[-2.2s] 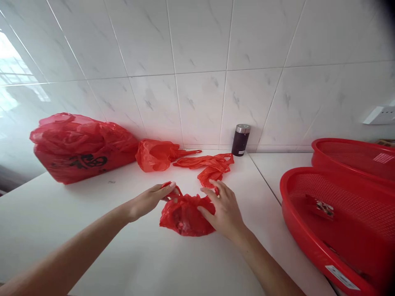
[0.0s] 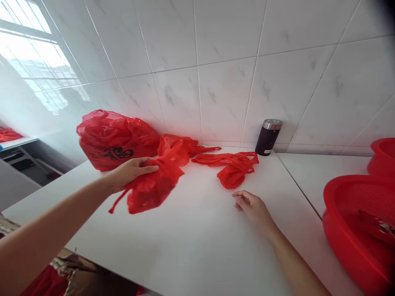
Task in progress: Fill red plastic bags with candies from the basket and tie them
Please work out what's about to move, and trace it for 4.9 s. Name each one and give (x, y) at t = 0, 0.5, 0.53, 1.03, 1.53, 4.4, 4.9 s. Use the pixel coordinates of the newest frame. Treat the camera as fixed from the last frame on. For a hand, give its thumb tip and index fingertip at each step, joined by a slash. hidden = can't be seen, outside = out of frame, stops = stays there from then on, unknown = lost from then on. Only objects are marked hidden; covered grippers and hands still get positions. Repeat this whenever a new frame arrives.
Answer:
red plastic bag: (152, 187) (125, 186) (123, 185) (89, 183) (89, 183) hidden hidden
red plastic bag: (233, 174) (233, 174) (233, 174) (231, 172) (239, 169) (229, 205) (222, 203)
right hand: (237, 196)/(235, 199) (237, 193)/(235, 198) (237, 193)/(235, 197) (240, 159)/(237, 157) (263, 145)/(260, 142) (262, 238)/(254, 227) (267, 238)/(249, 193)

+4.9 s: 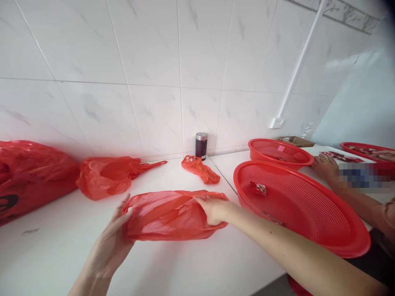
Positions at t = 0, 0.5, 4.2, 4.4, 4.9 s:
red plastic bag: (173, 216) (179, 213) (175, 208) (170, 192) (177, 199)
left hand: (136, 211)/(133, 198) (142, 215)/(153, 192) unknown
right hand: (212, 227)/(194, 196) (200, 228)/(186, 197) (225, 164)/(218, 160) (225, 150)/(220, 145) (211, 150)/(205, 140)

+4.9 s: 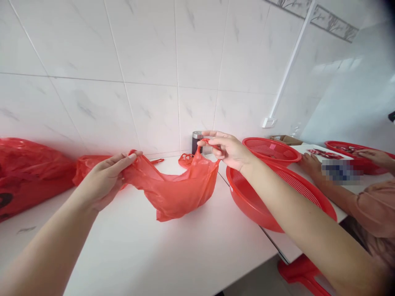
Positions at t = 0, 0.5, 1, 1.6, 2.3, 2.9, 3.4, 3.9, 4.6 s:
red plastic bag: (178, 191) (178, 191) (164, 204) (159, 198) (165, 215) (169, 209) (173, 204) (178, 218) (175, 210)
left hand: (139, 155)/(142, 159) (131, 157)/(132, 164) (185, 163)/(181, 168) (171, 185)/(172, 189) (163, 188)/(169, 190) (154, 193)/(155, 204) (153, 197)/(154, 208) (161, 199)/(166, 202) (156, 206)/(162, 204)
right hand: (209, 146)/(203, 137) (214, 145)/(210, 140) (158, 135)/(157, 129) (177, 173)/(172, 171) (184, 177)/(180, 182) (181, 188)/(178, 191) (191, 181)/(189, 186) (182, 205)/(177, 197) (192, 203)/(184, 196)

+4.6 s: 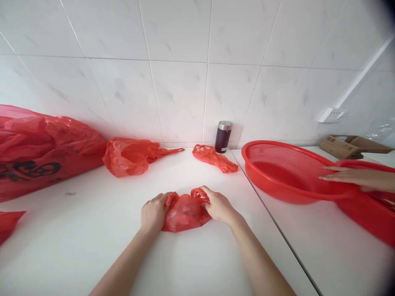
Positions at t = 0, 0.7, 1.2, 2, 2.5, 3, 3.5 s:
red plastic bag: (186, 212) (179, 207) (160, 211) outside hidden hidden hidden
red plastic bag: (214, 158) (214, 158) (214, 158) (205, 154) (184, 162) (168, 175) (191, 219)
left hand: (168, 199)/(175, 198) (148, 195)/(148, 207) (167, 199)/(163, 199) (143, 215)/(145, 215) (174, 164)/(181, 170) (188, 176)/(190, 175) (175, 185)/(178, 170)
right hand: (207, 205)/(199, 196) (222, 173)/(226, 187) (224, 176)/(225, 181) (217, 169)/(215, 165) (218, 185)/(205, 180) (191, 183)/(183, 183) (231, 200)/(223, 204)

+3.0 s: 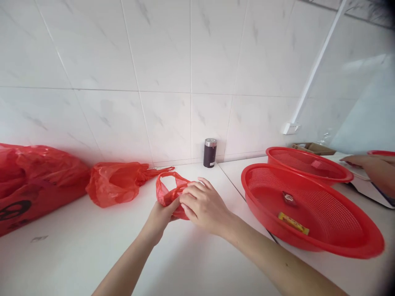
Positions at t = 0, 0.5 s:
red plastic bag: (175, 197) (196, 227)
left hand: (184, 195)/(186, 194) (172, 206)/(174, 191)
right hand: (188, 202)/(180, 203) (226, 213)/(220, 219)

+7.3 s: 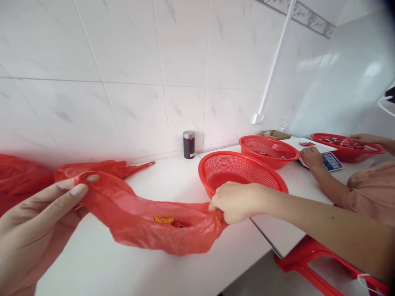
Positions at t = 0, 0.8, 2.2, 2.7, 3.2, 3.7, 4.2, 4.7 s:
red plastic bag: (164, 224) (152, 225) (153, 230) (162, 223) (144, 246) (144, 233) (147, 225) (159, 220)
yellow and red wrapped candies: (167, 221) hidden (162, 236) (169, 228) (152, 247) (151, 232) hidden hidden
left hand: (82, 185)/(87, 180) (76, 185)/(88, 168) (62, 176)/(74, 178) (63, 179)/(74, 176) (62, 179)/(73, 176) (147, 185)/(154, 165) (145, 169)/(151, 185) (140, 198)/(147, 195)
right hand: (231, 216)/(230, 221) (202, 187)/(200, 193) (196, 179)/(188, 180) (194, 163)/(186, 165) (174, 226)/(165, 232) (152, 162)/(158, 157) (151, 177)/(158, 175) (151, 183)/(144, 181)

